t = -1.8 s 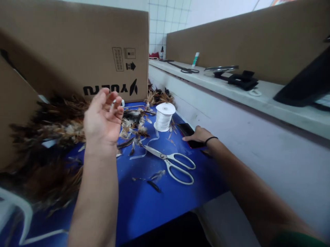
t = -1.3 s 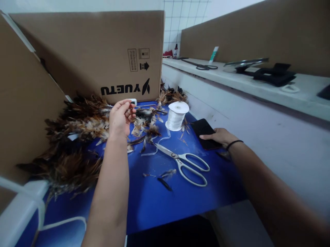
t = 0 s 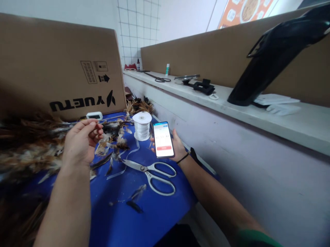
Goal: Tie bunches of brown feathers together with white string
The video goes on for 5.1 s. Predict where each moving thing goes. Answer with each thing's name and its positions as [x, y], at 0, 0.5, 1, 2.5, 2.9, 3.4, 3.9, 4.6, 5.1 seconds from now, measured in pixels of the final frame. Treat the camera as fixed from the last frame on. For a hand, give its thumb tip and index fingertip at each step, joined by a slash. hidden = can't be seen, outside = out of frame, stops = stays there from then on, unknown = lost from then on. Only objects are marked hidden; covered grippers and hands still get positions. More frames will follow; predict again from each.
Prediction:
white-handled scissors: [151, 172] [151, 172] [151, 172] [151, 172] [151, 172] [146, 172] [154, 168] stops
left hand: [98, 125]/[97, 121] [98, 125]/[97, 121] [96, 124]/[95, 120] [73, 120]/[71, 116] [72, 120]/[70, 116] [71, 120]/[68, 116] [72, 134]/[74, 132] [104, 169]/[107, 165] [113, 174]/[115, 172]
right hand: [174, 129]/[155, 133] [174, 129]/[155, 133] [173, 129]/[156, 134] [165, 129]/[168, 134] [165, 130]/[169, 133] [147, 184]/[145, 169] [154, 173]/[153, 166] [129, 183]/[126, 184] [126, 173]/[125, 173]

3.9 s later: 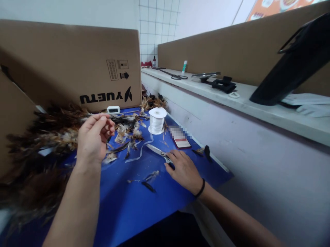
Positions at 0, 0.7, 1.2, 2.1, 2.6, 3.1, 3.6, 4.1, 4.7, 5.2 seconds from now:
white string: [141, 151] [141, 151] [141, 146] [146, 147] [150, 144] [149, 144] [150, 143] [147, 144] [148, 139] [148, 143]
left hand: [108, 119]/[109, 117] [124, 153]/[126, 150] [131, 159]/[132, 157] [133, 160]/[135, 159] [131, 159]/[135, 154] [129, 155]/[129, 158] [135, 156]/[134, 155] [134, 154]/[135, 154] [129, 153]/[132, 156] [132, 160]/[136, 156]
right hand: [167, 162]/[166, 156] [145, 167]/[142, 167] [142, 158]/[141, 159] [137, 160]/[137, 163] [137, 156]/[135, 160] [138, 155]/[136, 158] [137, 154]/[136, 158] [137, 156]/[135, 159] [143, 151]/[141, 152] [144, 143]/[141, 143]

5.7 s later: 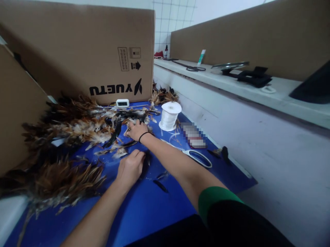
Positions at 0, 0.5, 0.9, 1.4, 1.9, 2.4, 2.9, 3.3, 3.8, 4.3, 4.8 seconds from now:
bunch of light brown feathers: hidden hidden hidden hidden [98, 132] [121, 127] [131, 134] [131, 140] [129, 136] stops
left hand: [143, 157]/[146, 157] [143, 158]/[144, 160] [142, 158]/[143, 159] [141, 161]/[144, 159] [140, 159]/[142, 157] [127, 147]/[132, 147] [133, 146]/[133, 150] [131, 145]/[130, 149] [128, 144]/[127, 147] [127, 145]/[127, 148] [131, 148]/[132, 152]
right hand: [127, 133]/[131, 124] [132, 137]/[132, 138] [136, 129]/[134, 128] [109, 136]/[107, 136] [101, 137]/[103, 139] [119, 128]/[124, 128] [131, 143]/[135, 144] [134, 140]/[137, 142] [136, 138]/[138, 133] [138, 138]/[138, 142] [132, 147]/[137, 152]

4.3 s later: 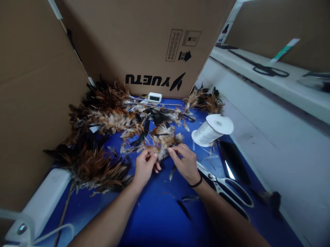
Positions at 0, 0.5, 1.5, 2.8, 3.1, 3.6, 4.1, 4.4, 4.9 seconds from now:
bunch of light brown feathers: [162, 141] [163, 142] [166, 141] stops
left hand: [158, 153]/[156, 154] [161, 157]/[160, 159] [160, 155]/[160, 161] [160, 154]/[157, 150] [162, 153]/[160, 154] [162, 153]/[162, 156] [159, 153]/[155, 158] [158, 154]/[152, 159] [159, 152]/[157, 152]
right hand: [171, 149]/[170, 152] [161, 155]/[165, 161] [163, 154]/[161, 152] [165, 150]/[165, 152] [169, 147]/[171, 153] [170, 147]/[171, 151] [169, 148]/[170, 152] [169, 149]/[170, 153] [166, 153]/[168, 155]

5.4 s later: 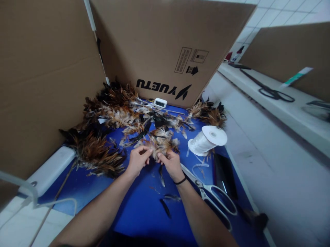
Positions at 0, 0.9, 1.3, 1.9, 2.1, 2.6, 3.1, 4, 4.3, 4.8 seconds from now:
left hand: [153, 149]/[152, 153] [148, 145]/[144, 148] [148, 145]/[146, 146] [157, 153]/[157, 156] [156, 154]/[156, 157] [153, 152]/[156, 150] [154, 151]/[154, 154] [158, 156]/[160, 159] [152, 148]/[152, 150] [155, 151]/[154, 153]
right hand: [158, 153]/[159, 156] [161, 150]/[162, 152] [160, 150]/[162, 151] [158, 153]/[156, 154] [162, 151]/[162, 155] [163, 150]/[163, 152] [170, 159]/[168, 158] [168, 156]/[163, 157] [170, 147]/[167, 148] [168, 148]/[162, 150]

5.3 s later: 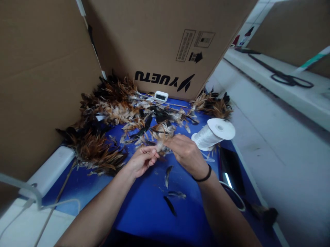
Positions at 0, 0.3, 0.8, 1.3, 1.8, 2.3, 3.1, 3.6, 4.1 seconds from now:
left hand: [158, 151]/[158, 150] [159, 152]/[159, 154] [153, 145]/[152, 147] [145, 139]/[144, 142] [156, 146]/[154, 148] [153, 145]/[149, 145] [153, 143]/[150, 147] [149, 142]/[148, 143] [156, 146]/[155, 148]
right hand: [170, 146]/[161, 145] [167, 147]/[160, 147] [171, 143]/[167, 141] [161, 157]/[161, 159] [164, 152]/[164, 154] [166, 148]/[163, 140] [170, 136]/[169, 139] [168, 138]/[170, 140] [163, 141]/[164, 142]

